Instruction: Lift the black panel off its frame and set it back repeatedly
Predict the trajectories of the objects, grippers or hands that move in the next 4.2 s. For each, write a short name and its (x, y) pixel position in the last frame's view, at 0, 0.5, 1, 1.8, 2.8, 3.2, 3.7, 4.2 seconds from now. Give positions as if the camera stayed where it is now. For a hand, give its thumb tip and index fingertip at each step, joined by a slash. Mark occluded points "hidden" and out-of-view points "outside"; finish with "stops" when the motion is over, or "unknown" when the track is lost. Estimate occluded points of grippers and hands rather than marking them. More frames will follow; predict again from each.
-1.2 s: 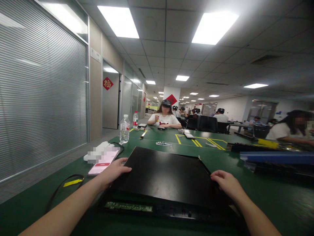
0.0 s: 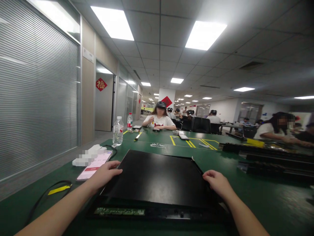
left hand: (123, 170)/(125, 165) (122, 174)/(124, 174) (121, 174)/(122, 175) (119, 176)/(122, 172) (121, 181)/(127, 167) (112, 200)/(127, 174) (105, 208)/(128, 175) (103, 207)/(128, 176)
right hand: (206, 177)/(203, 178) (205, 177)/(203, 178) (206, 177)/(203, 177) (205, 177)/(203, 177) (204, 176)/(202, 176) (199, 180)/(193, 174) stops

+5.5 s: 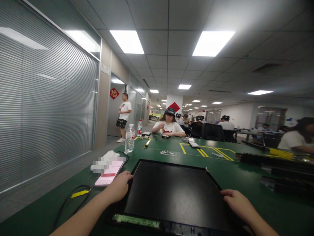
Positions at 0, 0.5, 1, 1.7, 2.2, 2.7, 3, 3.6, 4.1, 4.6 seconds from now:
left hand: (126, 183)/(136, 180) (126, 183)/(136, 180) (126, 183)/(135, 176) (128, 183)/(137, 174) (132, 181)/(137, 166) (133, 172)/(134, 164) (134, 170)/(132, 162) (136, 176)/(139, 171) (139, 173)/(137, 178) (140, 173)/(141, 171)
right hand: (226, 197)/(218, 194) (228, 198)/(219, 195) (231, 201)/(218, 194) (231, 202)/(219, 194) (232, 201)/(221, 194) (232, 201)/(221, 194) stops

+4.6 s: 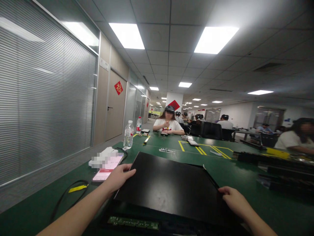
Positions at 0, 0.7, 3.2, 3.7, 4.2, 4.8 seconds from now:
thin black rectangular panel: (170, 182) (171, 178) (243, 176) (241, 177) (240, 177) (232, 176)
left hand: (138, 170)/(139, 168) (136, 163)/(137, 160) (143, 188)/(148, 180) (143, 212)/(153, 204) (139, 181)/(142, 171) (137, 182)/(139, 175)
right hand: (227, 197)/(217, 192) (219, 185)/(219, 188) (260, 184)/(264, 185) unknown

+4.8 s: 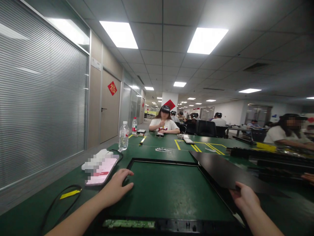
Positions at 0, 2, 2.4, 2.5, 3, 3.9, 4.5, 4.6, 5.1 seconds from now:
thin black rectangular panel: (224, 170) (166, 167) (160, 168) (160, 168) (158, 172) (160, 173) (165, 176) stops
left hand: (132, 183)/(134, 176) (118, 160)/(123, 155) (113, 160)/(117, 155) (114, 160)/(117, 154) (117, 164)/(123, 155) (125, 164)/(124, 158) (130, 169)/(129, 163) (130, 169)/(129, 164) (130, 170)/(130, 166)
right hand: (233, 183)/(239, 182) (215, 177)/(211, 174) (211, 179)/(205, 175) (211, 179)/(204, 175) (213, 173)/(209, 170) (216, 171)/(212, 171) (219, 174)/(217, 175) stops

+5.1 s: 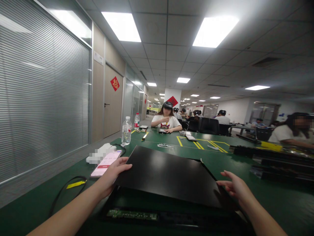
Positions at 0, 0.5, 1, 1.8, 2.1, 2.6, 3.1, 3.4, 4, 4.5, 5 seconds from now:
right hand: (223, 171)/(221, 173) (220, 172)/(218, 174) (217, 175)/(216, 177) (219, 181)/(217, 182) (219, 181)/(217, 180) stops

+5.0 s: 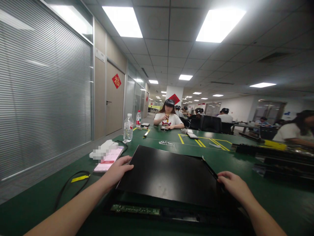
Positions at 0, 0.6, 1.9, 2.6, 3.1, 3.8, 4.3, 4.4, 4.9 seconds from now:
left hand: (135, 165)/(138, 159) (132, 173)/(134, 170) (133, 172)/(135, 162) (126, 200)/(142, 174) (122, 199)/(144, 173) (131, 171)/(135, 165) (124, 171)/(135, 168) (124, 172)/(134, 168) (126, 171)/(135, 164)
right hand: (221, 178)/(217, 177) (220, 178)/(217, 177) (220, 178)/(217, 178) (221, 177)/(216, 175) (223, 181)/(215, 179) (226, 185)/(216, 180) stops

